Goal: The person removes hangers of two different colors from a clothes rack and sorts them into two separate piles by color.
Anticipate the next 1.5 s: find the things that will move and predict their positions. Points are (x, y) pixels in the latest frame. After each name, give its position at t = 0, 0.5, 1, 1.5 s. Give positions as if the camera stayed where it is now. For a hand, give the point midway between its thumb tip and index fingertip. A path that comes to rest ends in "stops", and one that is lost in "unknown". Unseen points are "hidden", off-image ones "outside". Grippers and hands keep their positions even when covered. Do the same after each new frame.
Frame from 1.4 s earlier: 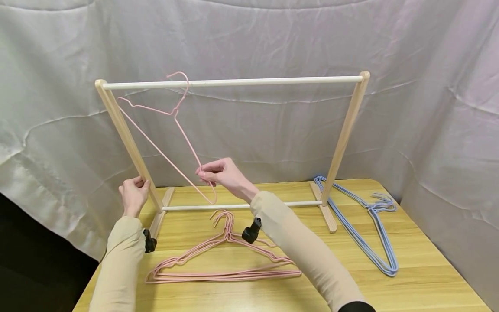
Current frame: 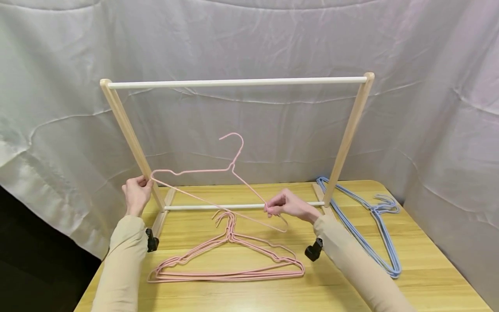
pink wire hanger: (224, 187) (238, 210) (234, 240) (232, 255)
right hand: (267, 212) (283, 229) (283, 248) (280, 255)

